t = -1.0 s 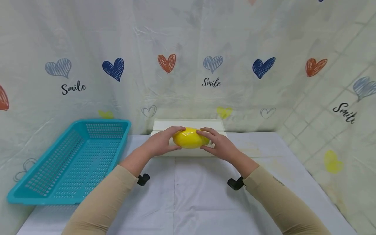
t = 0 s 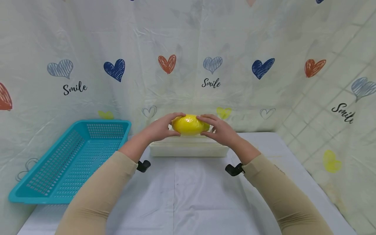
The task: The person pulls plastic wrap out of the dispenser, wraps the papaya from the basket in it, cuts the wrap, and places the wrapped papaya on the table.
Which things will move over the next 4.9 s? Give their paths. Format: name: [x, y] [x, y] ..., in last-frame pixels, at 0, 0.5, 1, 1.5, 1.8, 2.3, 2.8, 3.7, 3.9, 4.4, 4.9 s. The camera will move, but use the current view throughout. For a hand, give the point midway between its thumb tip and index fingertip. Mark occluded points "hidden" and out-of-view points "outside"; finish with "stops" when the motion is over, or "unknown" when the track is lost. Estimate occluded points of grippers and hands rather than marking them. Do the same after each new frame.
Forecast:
yellow papaya: [190, 125] [190, 120] [191, 115] [192, 114] [192, 116] [191, 139] [191, 144] stops
clear plastic wrap sheet: [190, 128] [190, 123] [191, 118] [192, 117] [192, 119] [191, 139] [190, 145] stops
left hand: [188, 125] [188, 119] [188, 115] [189, 114] [189, 117] [188, 137] [188, 143] [186, 141] [188, 147] stops
right hand: [204, 127] [204, 122] [205, 117] [206, 115] [206, 118] [205, 137] [199, 147] [197, 144] [197, 143] [197, 143] [205, 146]

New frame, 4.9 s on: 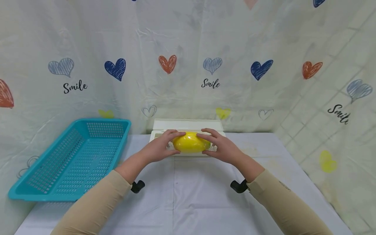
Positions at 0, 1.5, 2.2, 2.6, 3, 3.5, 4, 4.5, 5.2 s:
yellow papaya: [191, 142] [191, 125] [191, 116] [191, 113] [191, 110] [192, 118] [191, 146] [191, 168] [188, 167]
clear plastic wrap sheet: [191, 143] [191, 127] [191, 119] [191, 117] [192, 114] [193, 122] [190, 149] [189, 166] [188, 165]
left hand: [188, 144] [185, 124] [185, 115] [185, 111] [185, 109] [185, 118] [185, 147] [184, 169] [184, 167]
right hand: [205, 145] [207, 125] [208, 116] [209, 113] [209, 110] [210, 118] [208, 147] [205, 169] [203, 169]

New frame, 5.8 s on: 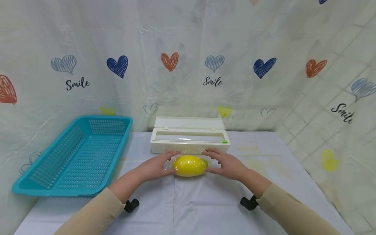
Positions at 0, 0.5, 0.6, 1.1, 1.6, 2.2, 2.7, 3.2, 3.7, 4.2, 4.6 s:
green slide cutter: [225, 142] [225, 142] [225, 142] [225, 142] [225, 142] [226, 142] [221, 142] [209, 142] [193, 141] [168, 141] [154, 140]
left hand: [184, 163] [199, 144] [205, 143] [222, 139] [229, 142] [229, 143] [223, 142] [211, 142] [196, 143] [171, 142] [156, 141]
right hand: [209, 162] [225, 143] stops

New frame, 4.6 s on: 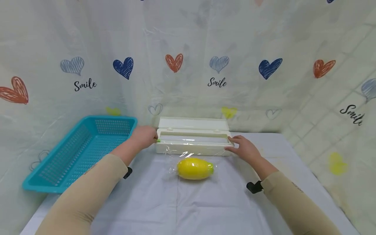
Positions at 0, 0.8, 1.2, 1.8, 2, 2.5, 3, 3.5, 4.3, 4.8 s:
clear plastic wrap sheet: [193, 164] [193, 164] [194, 163] [194, 162] [194, 163] [194, 167] [195, 170] [195, 171] [195, 173] [193, 168]
left hand: [160, 141] [173, 144] [173, 144] [173, 144] [172, 145] [171, 154] [171, 168] [172, 178] [175, 180] [174, 175]
right hand: [232, 143] [232, 144] [235, 143] [229, 148] [229, 148] [232, 154] [235, 161] [235, 168] [228, 175] [231, 167]

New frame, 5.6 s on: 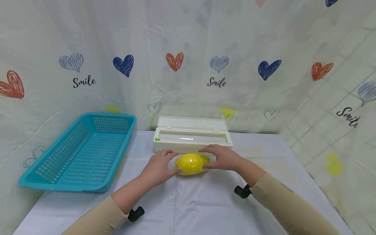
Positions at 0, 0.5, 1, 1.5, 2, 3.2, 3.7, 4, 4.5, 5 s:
yellow papaya: [192, 164] [193, 164] [193, 166] [193, 168] [195, 169] [191, 176] [191, 176] [190, 177] [191, 176] [192, 174]
clear plastic wrap sheet: [192, 164] [193, 164] [192, 166] [193, 169] [195, 170] [191, 181] stops
left hand: [184, 163] [190, 164] [189, 162] [183, 159] [188, 167] [191, 171] [188, 196] [188, 201] stops
right hand: [205, 160] [204, 164] [203, 171] [204, 165] [204, 157] [201, 173] [205, 179] [209, 195] [209, 204] [210, 199]

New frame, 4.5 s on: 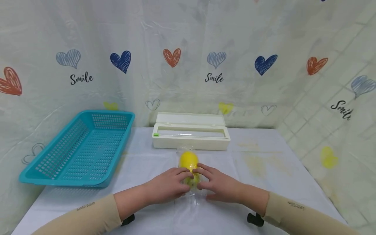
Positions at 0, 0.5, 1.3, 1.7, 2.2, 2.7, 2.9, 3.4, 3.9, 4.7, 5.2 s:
clear plastic wrap sheet: [191, 174] [191, 173] [189, 172] [189, 171] [189, 170] [189, 167] [188, 165] [188, 165] [187, 165] [186, 166] [185, 167]
left hand: [190, 195] [189, 196] [188, 189] [190, 188] [191, 183] [192, 182] [191, 179] [191, 176] [189, 173] [192, 169] [189, 168]
right hand: [208, 197] [209, 192] [206, 186] [201, 185] [199, 182] [200, 181] [200, 178] [200, 175] [199, 175] [198, 174] [195, 171]

